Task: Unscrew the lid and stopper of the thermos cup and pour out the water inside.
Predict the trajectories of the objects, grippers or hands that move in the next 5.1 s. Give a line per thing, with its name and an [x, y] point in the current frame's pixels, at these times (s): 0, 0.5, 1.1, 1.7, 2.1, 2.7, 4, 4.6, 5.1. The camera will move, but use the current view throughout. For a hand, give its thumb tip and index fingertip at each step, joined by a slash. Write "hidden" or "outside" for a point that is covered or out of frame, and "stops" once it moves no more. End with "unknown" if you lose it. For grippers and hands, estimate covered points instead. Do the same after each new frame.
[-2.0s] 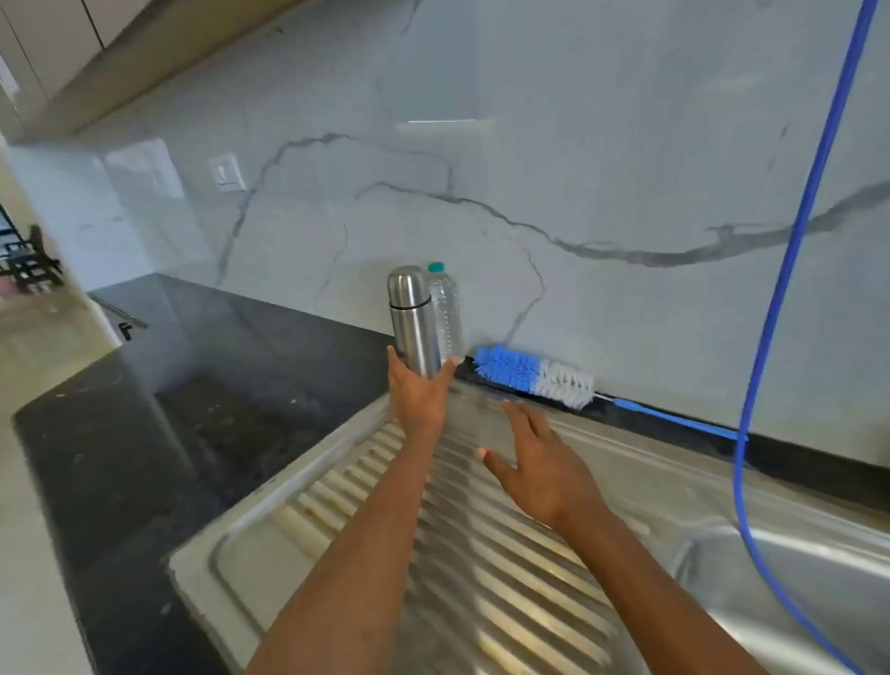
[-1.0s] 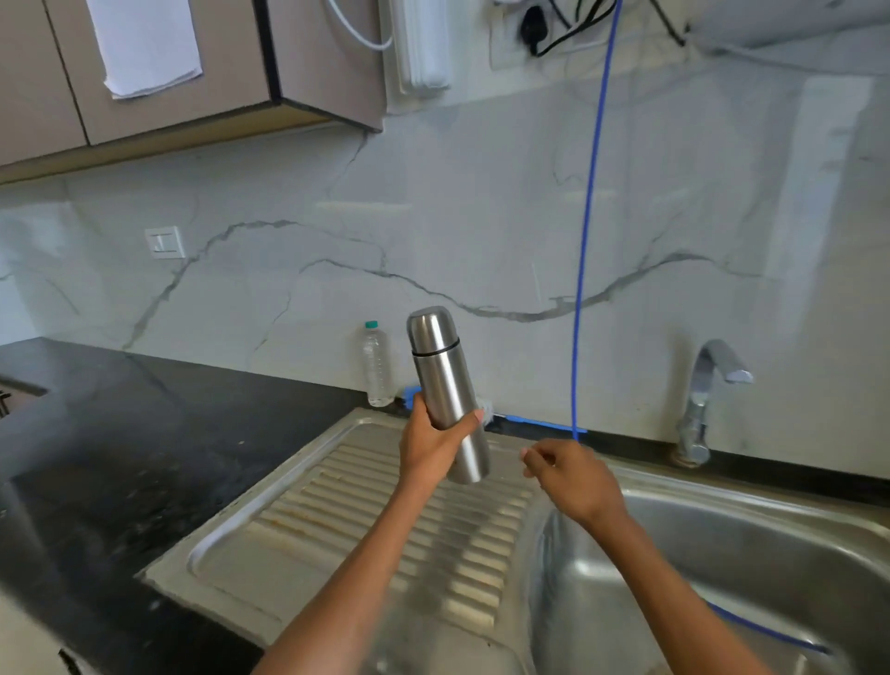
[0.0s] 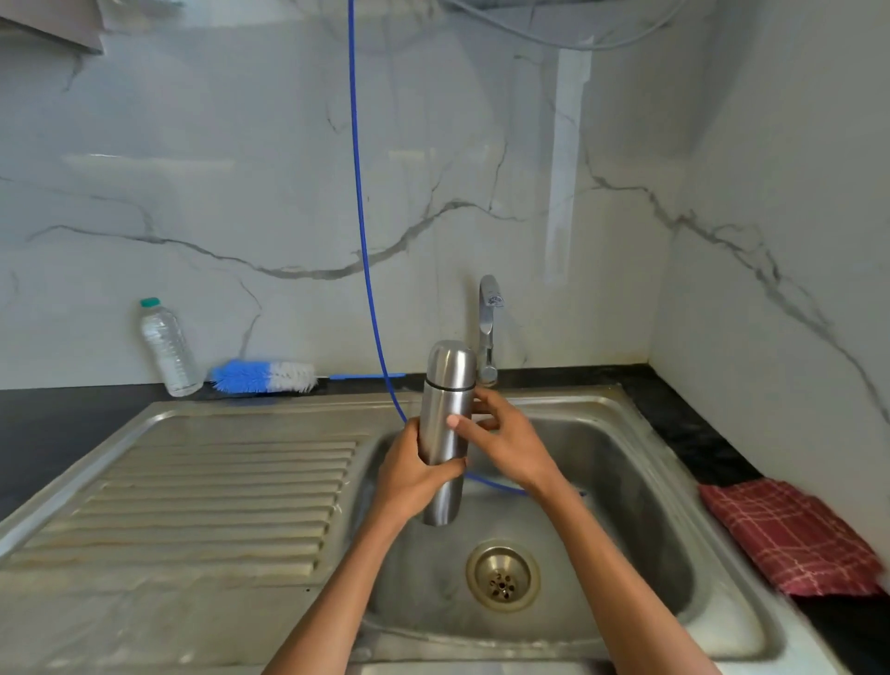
stainless steel thermos body: [444, 451] [484, 460] [495, 470] [491, 473] [488, 485] [481, 479] [500, 470] [506, 467] [504, 463]
steel cup-shaped thermos lid: [451, 365] [483, 373] [456, 396] [454, 386] [453, 386] [442, 389] [475, 376] [475, 372] [438, 375]
left hand: [468, 463]/[438, 428] [435, 420]/[419, 387] [462, 373]/[456, 388] [465, 365]/[454, 383] [468, 370]/[466, 383] [474, 364]/[438, 387] [489, 381]/[496, 360] [492, 365]/[486, 347] [445, 351]/[440, 367]
right hand: [447, 419]/[460, 390] [453, 433]/[478, 403] [451, 460]/[475, 410] [444, 455]/[473, 412] [437, 454]/[454, 417] [437, 443]/[472, 405] [457, 430]/[496, 395] [463, 429]/[501, 393] [463, 427]/[504, 388]

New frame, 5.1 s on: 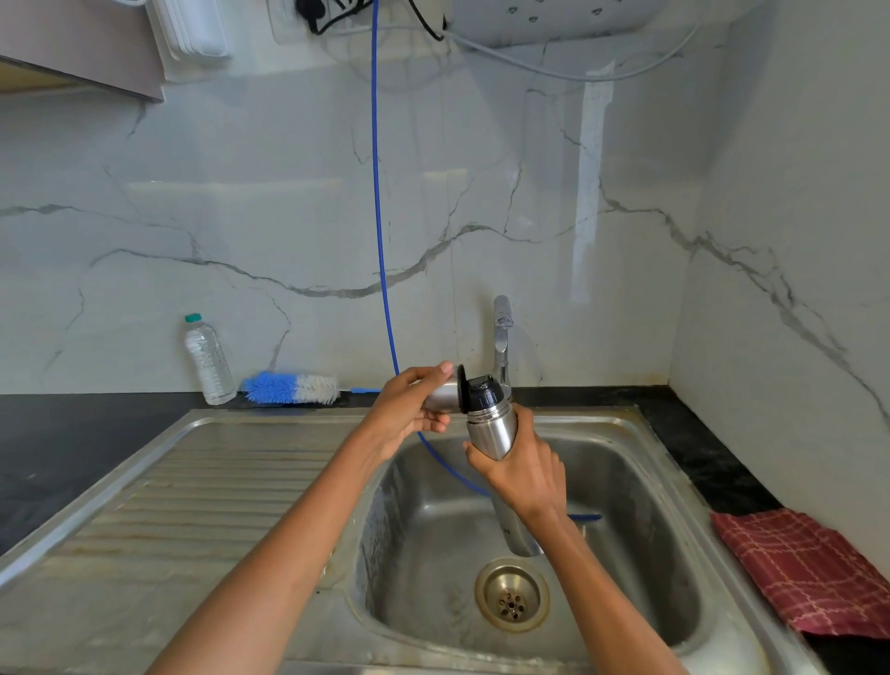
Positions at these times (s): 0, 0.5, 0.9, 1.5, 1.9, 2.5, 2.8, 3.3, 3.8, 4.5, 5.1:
stainless steel thermos body: [509, 480] [482, 499] [459, 519] [461, 510] [485, 469] [460, 469] [469, 467] [463, 475] [462, 466] [461, 472] [463, 474]
steel cup-shaped thermos lid: [444, 392] [376, 426] [309, 478] [303, 491] stops
black thermos stopper: [484, 391] [449, 410] [420, 425] [441, 412] [510, 375] [533, 412] [532, 396] [519, 385] [520, 388] [508, 378] [508, 380]
left hand: [452, 370]/[449, 384] [392, 422]/[376, 411] [333, 488]/[296, 433] [370, 457]/[359, 419] [504, 510]/[477, 471] [465, 509]/[436, 456] [486, 508]/[452, 453] [485, 513]/[458, 458] [481, 497]/[443, 442] [487, 503]/[460, 455] [485, 508]/[458, 460]
right hand: [469, 444]/[511, 407] [434, 467]/[474, 426] [409, 489]/[446, 447] [421, 470]/[453, 443] [471, 424]/[492, 406] [515, 395]/[529, 405] [510, 379]/[528, 394] [492, 375]/[514, 388] [503, 367]/[527, 396] [481, 376]/[510, 382] [477, 376]/[480, 372]

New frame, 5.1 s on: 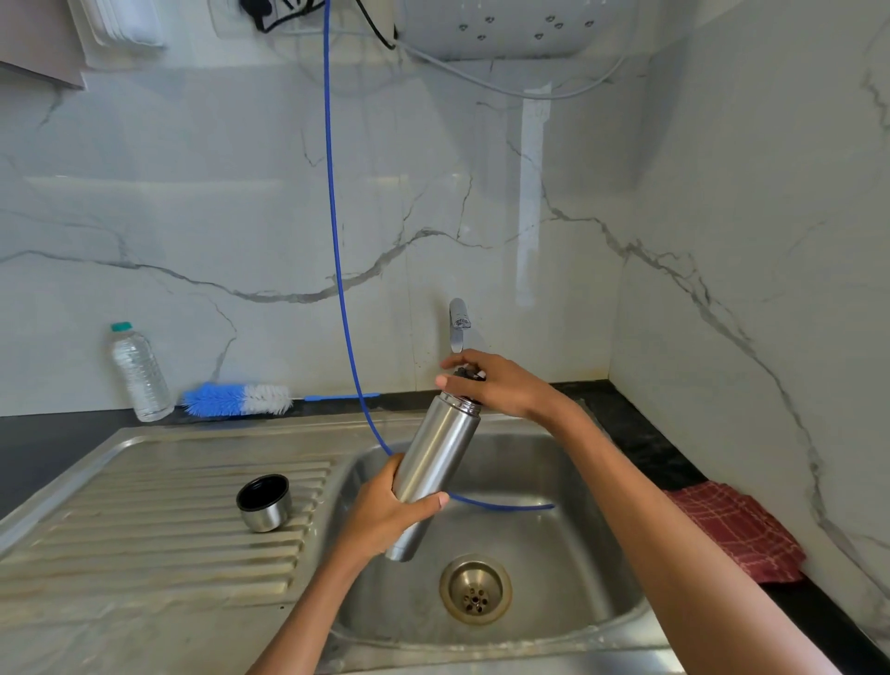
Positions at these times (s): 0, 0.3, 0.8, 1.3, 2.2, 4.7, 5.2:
black thermos stopper: [469, 379] [472, 383] [471, 384] [469, 389] [471, 391] [216, 519] [224, 557]
left hand: [451, 504]/[422, 460] [454, 505]/[426, 462] [444, 509]/[436, 477] [442, 507]/[430, 467] [443, 510]/[428, 469] unknown
right hand: [440, 375]/[441, 372] [446, 365]/[473, 394] [456, 380]/[459, 376] [464, 388]/[451, 371] [458, 384]/[457, 376] [206, 545]/[214, 509] [209, 584]/[225, 523]

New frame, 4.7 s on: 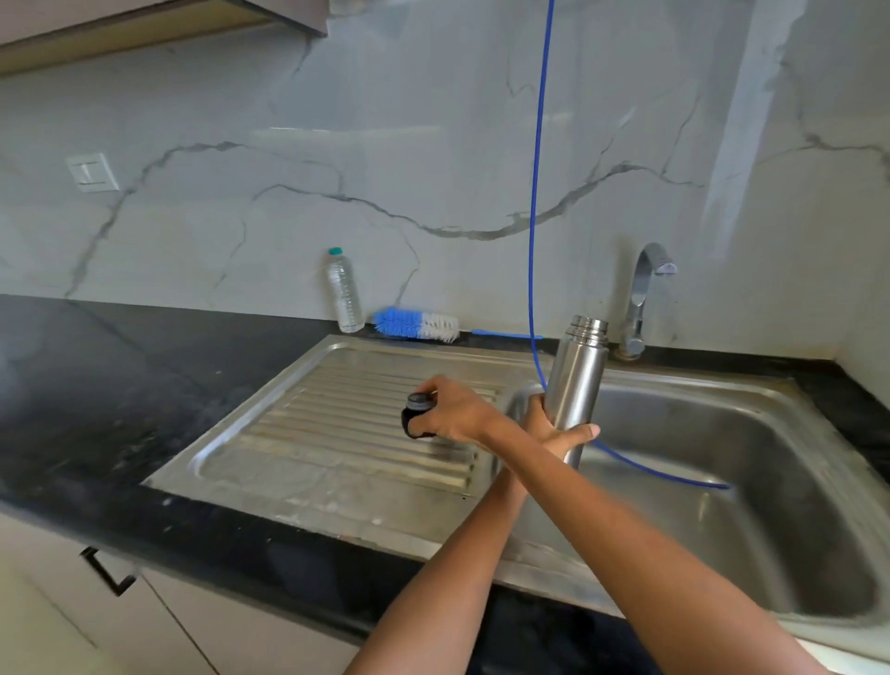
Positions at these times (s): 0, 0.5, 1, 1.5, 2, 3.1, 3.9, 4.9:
stainless steel thermos body: hidden hidden [562, 408] [570, 402] [576, 410] [587, 422] [593, 397] [595, 381]
black thermos stopper: [419, 415] [420, 447] stops
right hand: [412, 433]/[415, 407] [410, 464]/[419, 422] [579, 318]/[568, 340] [667, 398]/[659, 403] [759, 416]/[743, 421] [733, 430]/[721, 423] [711, 445]/[695, 437] [706, 448]/[697, 449]

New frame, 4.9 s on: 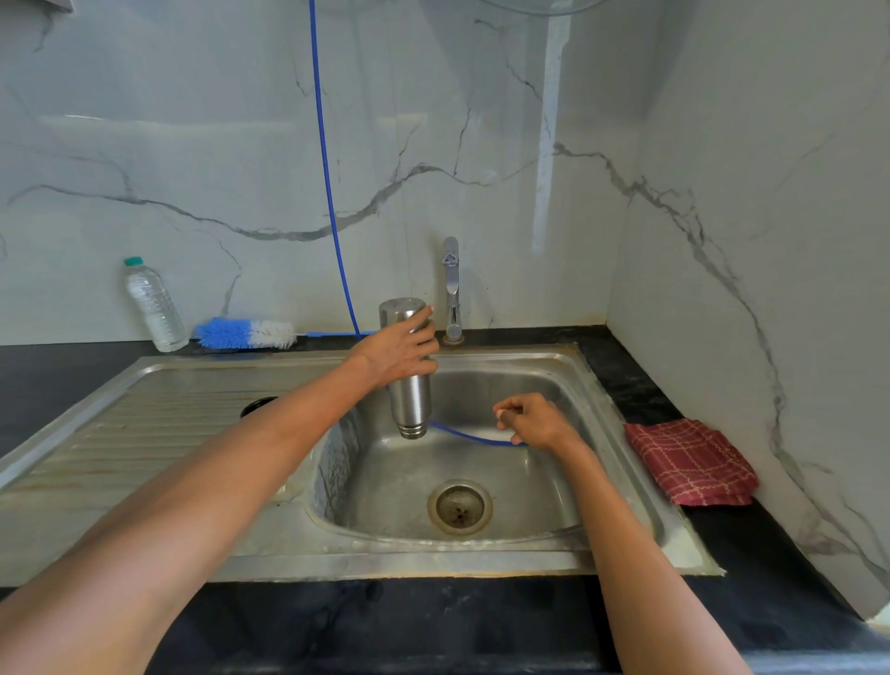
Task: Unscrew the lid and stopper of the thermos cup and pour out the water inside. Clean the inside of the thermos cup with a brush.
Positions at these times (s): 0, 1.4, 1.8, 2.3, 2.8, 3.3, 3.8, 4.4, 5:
stainless steel thermos body: [407, 367] [386, 387] [392, 387] [375, 379] [364, 379] [359, 371] [366, 375] [364, 376] [349, 370]
chrome faucet lever handle: [455, 326] [455, 326] [455, 326] [455, 326] [455, 326] [452, 325] [448, 323] [437, 330] [441, 327]
left hand: [376, 349]/[425, 350] [362, 380]/[401, 361] [368, 406]/[383, 360] [391, 386]/[374, 375] [376, 369]/[368, 372] [371, 362]/[362, 364] [378, 368]/[367, 365] [377, 367]/[366, 365] [366, 363]/[349, 364]
right hand: [501, 411]/[496, 413] [486, 428]/[485, 432] [485, 429]/[484, 432] [465, 427]/[465, 438] [465, 322]/[462, 316] [454, 315]/[449, 316] [446, 319]/[444, 322] [434, 332]/[439, 334] [498, 402]/[496, 411]

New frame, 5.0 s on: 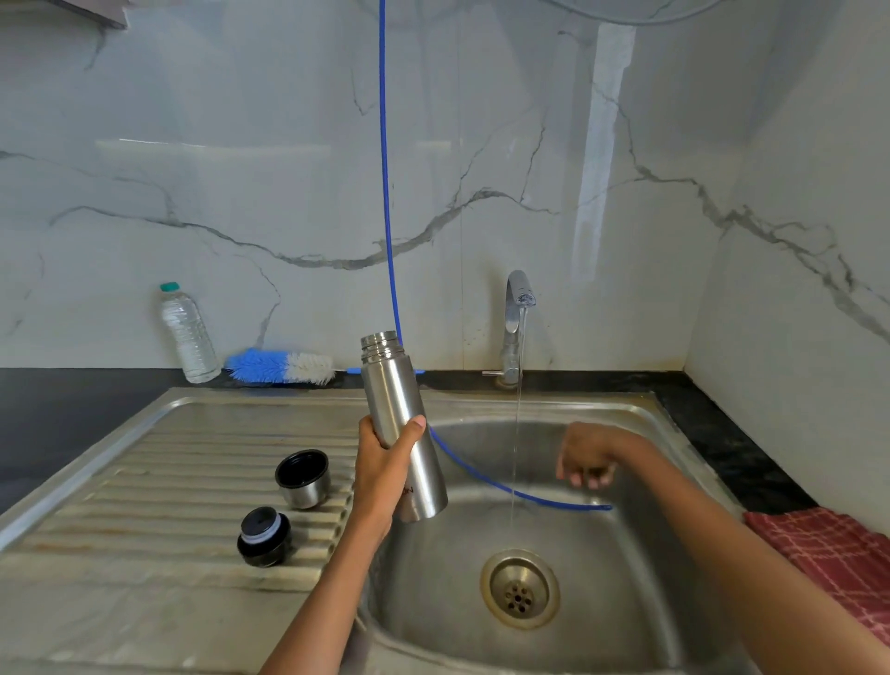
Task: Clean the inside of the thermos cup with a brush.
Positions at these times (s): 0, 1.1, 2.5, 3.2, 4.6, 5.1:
stainless steel thermos body: [402, 427] [322, 412] [433, 464] [436, 474] [441, 486] [443, 490]
blue and white bottle brush: [286, 367] [286, 367] [506, 403] [477, 387] [567, 437] [589, 447]
left hand: [424, 421]/[401, 418] [306, 385]/[324, 386] [437, 436]/[437, 440] [445, 444]/[436, 450] [455, 459]/[434, 454] [460, 466]/[437, 456]
right hand: [568, 465]/[565, 476] [381, 383]/[377, 377] [596, 431]/[590, 430] [551, 417]/[559, 431] [655, 493]/[670, 487] [672, 495]/[700, 531]

